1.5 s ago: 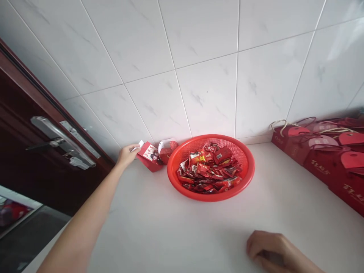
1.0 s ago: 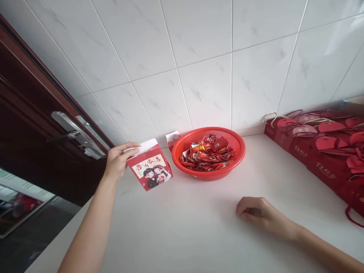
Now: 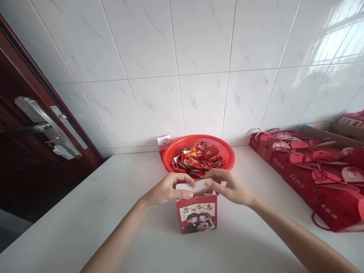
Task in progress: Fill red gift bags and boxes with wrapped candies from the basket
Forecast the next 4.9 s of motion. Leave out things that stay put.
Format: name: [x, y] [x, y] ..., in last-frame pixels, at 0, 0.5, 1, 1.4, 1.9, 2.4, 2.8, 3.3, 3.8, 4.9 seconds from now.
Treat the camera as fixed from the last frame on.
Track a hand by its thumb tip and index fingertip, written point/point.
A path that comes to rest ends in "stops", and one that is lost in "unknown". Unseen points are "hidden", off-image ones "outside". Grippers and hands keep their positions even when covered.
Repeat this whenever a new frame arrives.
left hand: [195, 195]/[194, 188] [190, 172]/[191, 176] [192, 175]/[197, 156] [193, 164]/[193, 162] [189, 154]/[190, 147] [189, 155]/[190, 155] [194, 174]/[194, 161] [192, 170]/[192, 158] [190, 171]/[195, 164] [196, 169]/[197, 166]
right hand: [205, 179]/[210, 184] [200, 177]/[196, 164] [207, 154]/[206, 155] [206, 151]/[206, 146] [209, 156]/[204, 156] [211, 150]/[207, 152] [199, 176]/[199, 167] [208, 161]/[202, 157] [210, 157]/[206, 154] [205, 157]/[204, 156]

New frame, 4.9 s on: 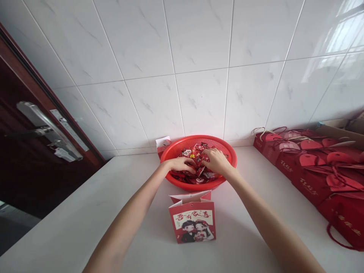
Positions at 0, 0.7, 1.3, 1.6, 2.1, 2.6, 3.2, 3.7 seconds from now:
left hand: [195, 173]/[197, 169] [188, 176]/[196, 171] [197, 157]/[199, 153] [197, 154]/[197, 156] [196, 156]/[195, 158] [196, 153]/[190, 163] [197, 155]/[196, 160] [198, 159]/[194, 160]
right hand: [204, 160]/[204, 159] [204, 160]/[202, 160] [197, 156]/[199, 157] [201, 156]/[199, 154] [202, 167]/[196, 161] [205, 154]/[204, 152] [204, 157]/[199, 154] [199, 156]/[197, 148]

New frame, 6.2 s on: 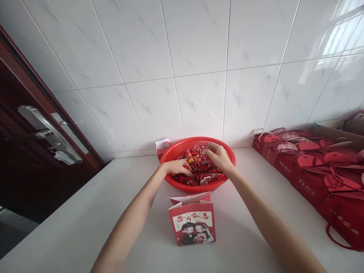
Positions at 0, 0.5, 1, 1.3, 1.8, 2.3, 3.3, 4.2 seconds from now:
red and gold snack packet: hidden [187, 161] [187, 162] [186, 169] [190, 175] stops
left hand: [192, 176]/[189, 178] [193, 157]/[194, 157] [193, 152]/[193, 154] [192, 152]/[192, 155] [189, 167]/[192, 164] [186, 173]/[183, 175] stops

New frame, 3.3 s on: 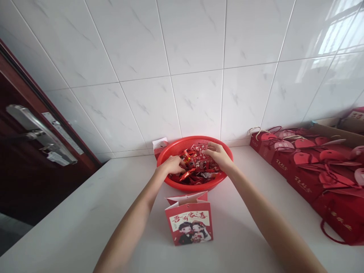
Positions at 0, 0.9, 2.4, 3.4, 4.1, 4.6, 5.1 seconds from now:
left hand: [182, 172]/[185, 174] [184, 171]/[182, 175] [186, 151]/[187, 155] [192, 159]/[191, 158] [182, 149]/[182, 148] [181, 173]/[184, 172] [178, 179]/[180, 177]
right hand: [202, 151]/[203, 149] [201, 152]/[203, 150] [201, 151]/[206, 151] [198, 155]/[201, 150] [199, 154]/[201, 149] [205, 144]/[205, 147] [202, 146]/[204, 147]

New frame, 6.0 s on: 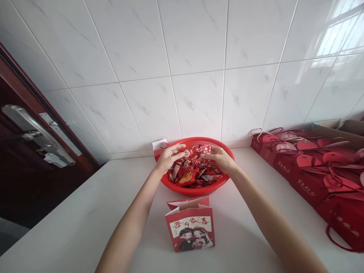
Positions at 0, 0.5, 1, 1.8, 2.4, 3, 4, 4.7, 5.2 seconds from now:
left hand: [187, 154]/[186, 147] [193, 162]/[192, 160] [197, 180]/[198, 178] [199, 187]/[193, 186] [198, 187]/[192, 182] [197, 186]/[197, 183] [192, 155]/[198, 144] [195, 153]/[196, 141] [191, 168]/[197, 166]
right hand: [199, 156]/[201, 152] [196, 166]/[198, 162] [201, 150]/[206, 152] [203, 149]/[210, 151] [203, 150]/[209, 152] [203, 149]/[210, 152] [204, 147]/[210, 149] [202, 153]/[208, 150] [202, 151]/[209, 151]

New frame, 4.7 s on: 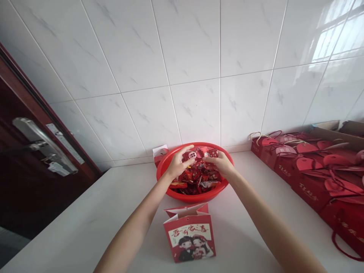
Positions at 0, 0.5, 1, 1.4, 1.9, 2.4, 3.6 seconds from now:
handful of red wrapped candies: [209, 155] [208, 157] [206, 157] [206, 158] [207, 157] [209, 154] [195, 166]
left hand: [194, 158]/[195, 147] [191, 174]/[197, 172] [193, 159]/[194, 155] [195, 160]/[196, 155] [189, 167]/[193, 164] [190, 170]/[190, 170] [170, 151]/[168, 150]
right hand: [201, 159]/[207, 156] [201, 157]/[208, 156] [201, 156]/[205, 156] [199, 159]/[203, 158] [203, 157]/[207, 155] [206, 154]/[210, 153] [183, 170]/[187, 162]

